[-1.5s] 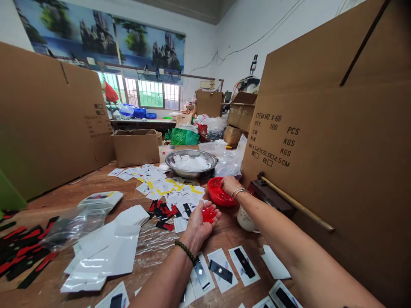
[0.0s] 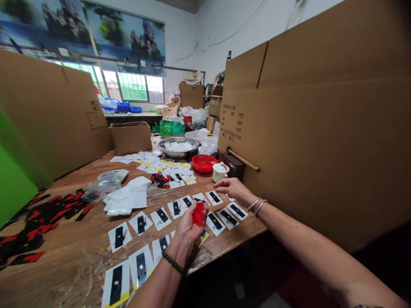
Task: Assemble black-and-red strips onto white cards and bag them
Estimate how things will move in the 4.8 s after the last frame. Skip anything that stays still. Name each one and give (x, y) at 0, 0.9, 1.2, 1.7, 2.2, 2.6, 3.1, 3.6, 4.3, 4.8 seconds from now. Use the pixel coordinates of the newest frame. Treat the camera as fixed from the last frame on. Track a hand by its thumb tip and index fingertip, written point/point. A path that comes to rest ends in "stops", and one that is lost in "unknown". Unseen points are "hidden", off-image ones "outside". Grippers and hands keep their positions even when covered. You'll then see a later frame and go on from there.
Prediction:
bunch of small red pieces: (198, 214) (219, 229) (221, 230) (221, 233) (218, 228) (211, 229) (207, 227) stops
small red piece: hidden hidden hidden hidden hidden (224, 194) hidden hidden hidden (215, 195)
left hand: (198, 203)/(201, 201) (218, 216)/(223, 217) (220, 216)/(224, 218) (221, 217)/(225, 215) (218, 214)/(222, 215) (210, 212)/(215, 215) (203, 212)/(209, 215) stops
right hand: (215, 192)/(214, 190) (234, 204)/(236, 204) (236, 204)/(235, 205) (222, 216)/(222, 220) (218, 211)/(220, 215) (219, 189)/(222, 194) (217, 192)/(214, 192) (215, 196)/(213, 198) stops

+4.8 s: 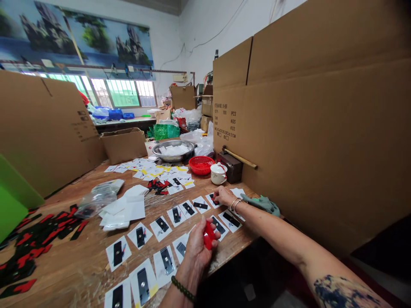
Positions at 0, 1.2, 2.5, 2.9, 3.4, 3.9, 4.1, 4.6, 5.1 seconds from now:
bunch of small red pieces: (209, 234) (214, 238) (215, 231) (222, 239) (216, 239) (206, 238) (206, 240) (202, 239) (201, 241)
small red piece: hidden hidden hidden hidden hidden (211, 215) (206, 208) hidden hidden
left hand: (205, 217)/(210, 220) (213, 219)/(220, 219) (225, 230)/(220, 224) (230, 229)/(229, 229) (223, 227)/(222, 230) (213, 221)/(210, 227) (213, 223)/(209, 229) (210, 224)/(206, 232) (208, 225)/(205, 233)
right hand: (217, 201)/(214, 201) (216, 228)/(215, 227) (226, 214)/(222, 215) (215, 225)/(218, 227) (211, 223)/(213, 223) (211, 211)/(210, 212) (208, 205)/(204, 206) (200, 205)/(198, 203) (201, 204)/(199, 203)

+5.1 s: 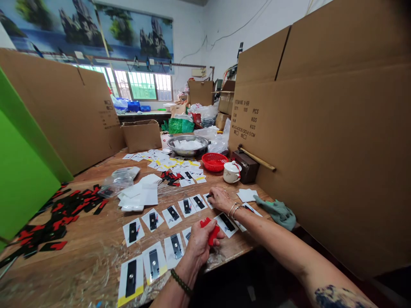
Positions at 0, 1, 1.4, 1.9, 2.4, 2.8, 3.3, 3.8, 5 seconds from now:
bunch of small red pieces: (211, 231) (214, 225) (214, 226) (215, 224) (215, 226) (219, 227) (214, 228) (206, 228) (188, 240)
small red piece: hidden hidden hidden hidden (226, 211) (224, 215) (231, 224) (228, 227) (228, 227)
left hand: (219, 217)/(215, 225) (222, 216)/(219, 219) (220, 215)/(219, 217) (221, 215)/(220, 217) (221, 214)/(218, 220) (226, 218)/(221, 224) (222, 221)/(217, 226) (215, 219)/(210, 223) (195, 223)/(192, 230)
right hand: (212, 197)/(210, 197) (217, 213)/(222, 214) (221, 217)/(217, 216) (222, 216)/(217, 214) (226, 210)/(227, 208) (232, 211)/(229, 210) (230, 219)/(224, 219) (215, 207)/(216, 210) (185, 204)/(189, 207)

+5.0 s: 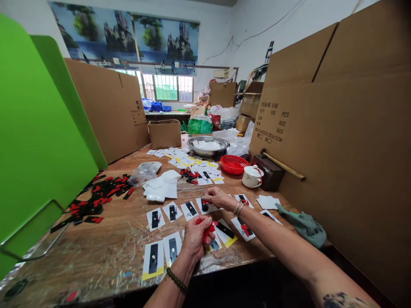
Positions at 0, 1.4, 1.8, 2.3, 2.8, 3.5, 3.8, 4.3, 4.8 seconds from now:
bunch of small red pieces: (207, 231) (213, 231) (209, 233) (207, 233) (209, 235) (191, 242) (191, 247) (189, 248) (176, 250)
small red piece: hidden hidden hidden hidden hidden (214, 234) (216, 234) (220, 235) (225, 236)
left hand: (215, 216)/(210, 223) (227, 226)/(220, 227) (217, 219)/(212, 224) (215, 220)/(210, 224) (216, 222)/(211, 226) (198, 226)/(195, 232) (194, 231)/(194, 235) (193, 230)/(193, 234) (185, 240)/(181, 235)

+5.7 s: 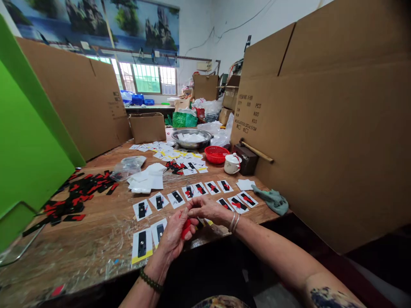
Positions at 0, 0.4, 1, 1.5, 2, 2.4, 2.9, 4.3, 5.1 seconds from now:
bunch of small red pieces: (186, 228) (188, 228) (174, 224) (168, 220) (170, 213) (164, 217) (153, 222) (129, 241) (136, 243)
small red piece: hidden hidden hidden hidden hidden (175, 204) (166, 209) hidden (161, 208)
left hand: (191, 207)/(194, 210) (194, 206)/(198, 208) (179, 209)/(178, 212) (177, 212)/(173, 210) (184, 209)/(175, 210) (177, 210)/(169, 212) (164, 215)/(157, 216) (141, 229)/(134, 229) (145, 227)/(139, 230)
right hand: (187, 215)/(188, 214) (188, 215)/(189, 212) (186, 198)/(183, 200) (176, 199)/(173, 199) (176, 208)/(180, 210) (171, 212)/(176, 209) (164, 204)/(169, 204) (143, 213)/(144, 215) (155, 216)/(162, 219)

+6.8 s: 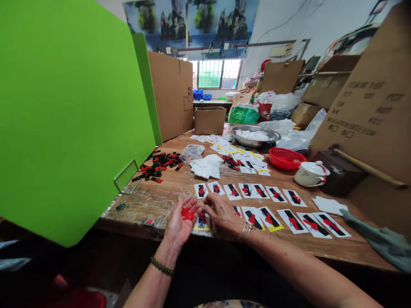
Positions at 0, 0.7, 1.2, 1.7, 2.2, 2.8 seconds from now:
red plastic basket: (286, 159) (286, 159) (282, 141) (280, 152) stops
left hand: (183, 199)/(189, 199) (253, 164)/(258, 158) (274, 139)/(282, 141) (271, 167)/(268, 170) (198, 175)/(200, 173) (198, 173)/(200, 172)
right hand: (204, 207)/(203, 208) (247, 173)/(248, 172) (285, 138)/(282, 139) (279, 150)/(283, 153) (225, 172)/(221, 170) (211, 175)/(211, 175)

